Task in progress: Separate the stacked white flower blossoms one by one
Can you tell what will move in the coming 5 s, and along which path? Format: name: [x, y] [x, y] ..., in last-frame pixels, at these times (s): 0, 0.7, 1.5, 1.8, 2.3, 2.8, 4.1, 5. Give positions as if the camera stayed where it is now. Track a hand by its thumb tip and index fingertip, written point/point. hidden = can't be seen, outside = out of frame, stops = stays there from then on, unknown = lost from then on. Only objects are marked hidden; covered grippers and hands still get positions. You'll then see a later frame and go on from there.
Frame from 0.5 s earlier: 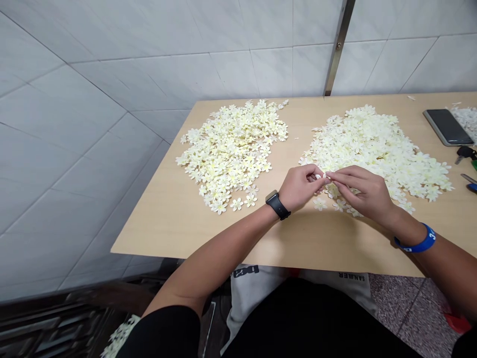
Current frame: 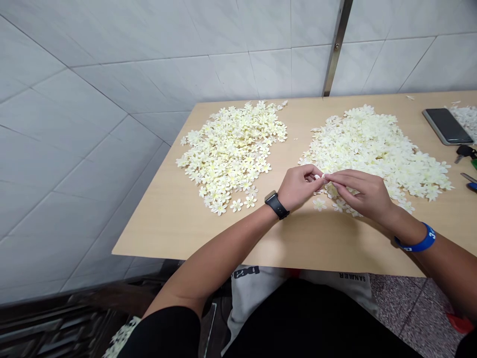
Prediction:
white flower blossom stack: [322, 177] [322, 177] [327, 183] [323, 176] [321, 175] [321, 176] [329, 181] [331, 181]
right hand: [336, 183]/[324, 179] [338, 183]/[322, 179] [336, 181]/[335, 187] [352, 170]/[353, 174] [352, 167]/[346, 170] [338, 184]/[321, 177] [333, 182]/[334, 187] [333, 180]/[336, 184]

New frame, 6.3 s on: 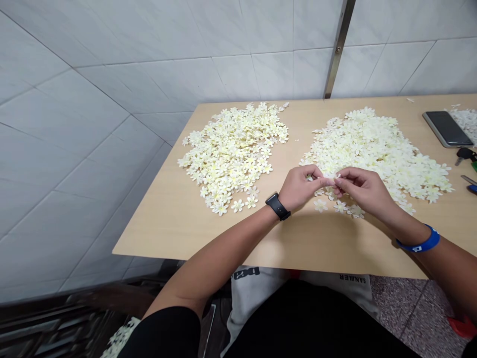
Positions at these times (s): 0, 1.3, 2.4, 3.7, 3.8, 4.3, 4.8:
left hand: [337, 179]/[321, 186] [329, 180]/[328, 186] [305, 172]/[313, 161] [334, 176]/[337, 170] [334, 179]/[335, 173] [331, 178]/[327, 184] [333, 181]/[332, 180]
right hand: [331, 181]/[336, 186] [333, 184]/[333, 189] [351, 166]/[347, 151] [339, 181]/[336, 183] [339, 180]/[338, 184] [337, 183]/[334, 187] [336, 181]/[333, 185]

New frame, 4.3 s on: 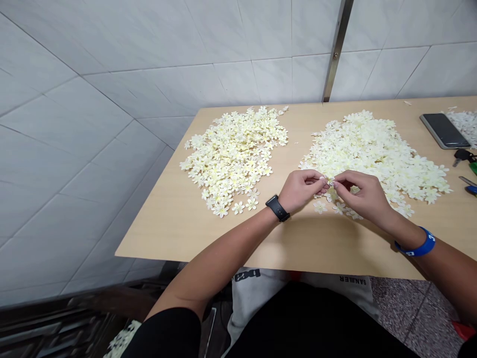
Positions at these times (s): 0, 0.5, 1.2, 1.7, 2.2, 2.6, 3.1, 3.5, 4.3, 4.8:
left hand: [330, 180]/[326, 185] [332, 182]/[330, 182] [331, 180]/[331, 177] [330, 179]/[331, 184] [340, 181]/[328, 187] [333, 183]/[329, 187] [335, 180]/[325, 182] [329, 181]/[324, 174] [318, 175]/[325, 167] [309, 169]/[307, 159]
right hand: [335, 184]/[333, 189] [334, 183]/[332, 187] [337, 180]/[333, 185] [335, 181]/[335, 184] [332, 183]/[335, 188] [330, 182]/[336, 190] [335, 179]/[335, 180] [333, 183]/[343, 180] [349, 171]/[342, 175] [341, 172]/[339, 154]

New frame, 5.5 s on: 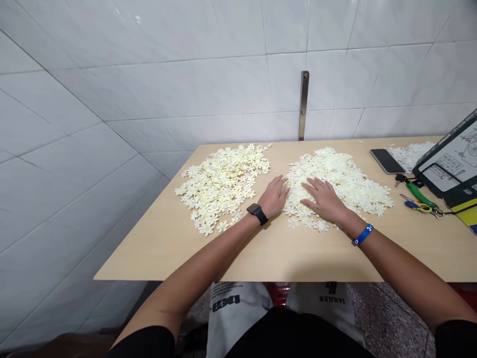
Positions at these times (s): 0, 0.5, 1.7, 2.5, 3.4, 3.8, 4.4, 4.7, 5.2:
white flower blossom: hidden hidden hidden hidden [294, 201] [284, 189] hidden hidden hidden
left hand: [287, 188]/[287, 180] [249, 179]/[249, 176] [238, 176]/[244, 176] [247, 180]/[250, 182] [295, 201]/[296, 203] [280, 192]/[283, 193] [259, 181]/[265, 181] [259, 183]/[264, 176] [282, 191]/[281, 188]
right hand: [301, 199]/[302, 184] [309, 189]/[307, 184] [312, 189]/[309, 188] [312, 190]/[308, 190] [298, 202]/[297, 200] [305, 198]/[304, 202] [297, 221]/[290, 223] [297, 217]/[291, 220] [301, 206]/[295, 198]

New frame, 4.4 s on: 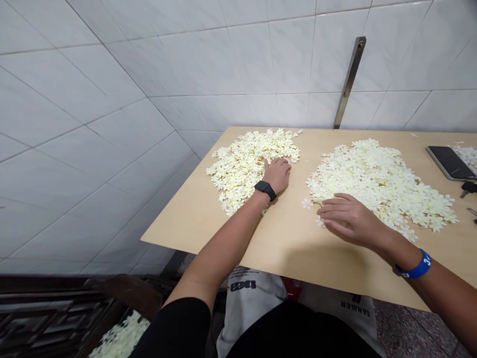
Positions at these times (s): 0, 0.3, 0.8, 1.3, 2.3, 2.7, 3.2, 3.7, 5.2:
left hand: [287, 170]/[293, 170] [287, 172]/[292, 165] [315, 185]/[313, 181] [290, 166]/[292, 168] [278, 160]/[280, 162] [330, 206]/[337, 203] [337, 207]/[340, 206] [332, 200]/[336, 196] [334, 198]/[335, 198]
right hand: [328, 220]/[320, 221] [329, 216]/[322, 217] [336, 204]/[329, 194] [355, 190]/[350, 191] [355, 187]/[351, 188] [339, 196]/[327, 191] [336, 199]/[332, 196] [339, 198]/[330, 188] [335, 207]/[328, 180]

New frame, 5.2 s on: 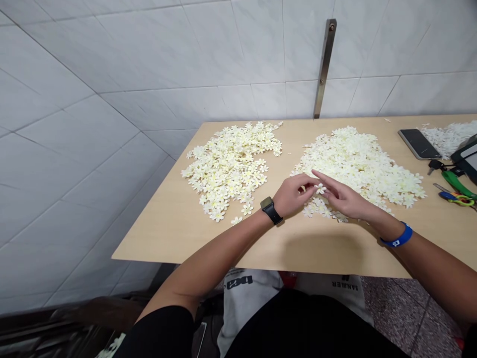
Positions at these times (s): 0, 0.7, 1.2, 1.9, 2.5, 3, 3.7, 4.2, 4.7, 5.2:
left hand: [318, 188]/[319, 187] [321, 190]/[313, 189] [317, 188]/[312, 187] [322, 186]/[311, 185] [326, 192]/[314, 192] [318, 189]/[316, 183] [317, 186]/[309, 186] [318, 186]/[313, 187] [320, 189]/[315, 193] [324, 188]/[312, 190]
right hand: [319, 197]/[310, 171] [315, 195]/[319, 191] [317, 193]/[313, 190] [319, 192]/[316, 185] [319, 191]/[319, 190] [319, 192]/[316, 188] [317, 195]/[313, 185] [317, 196]/[314, 188] [317, 189]/[318, 189] [317, 191]/[320, 190]

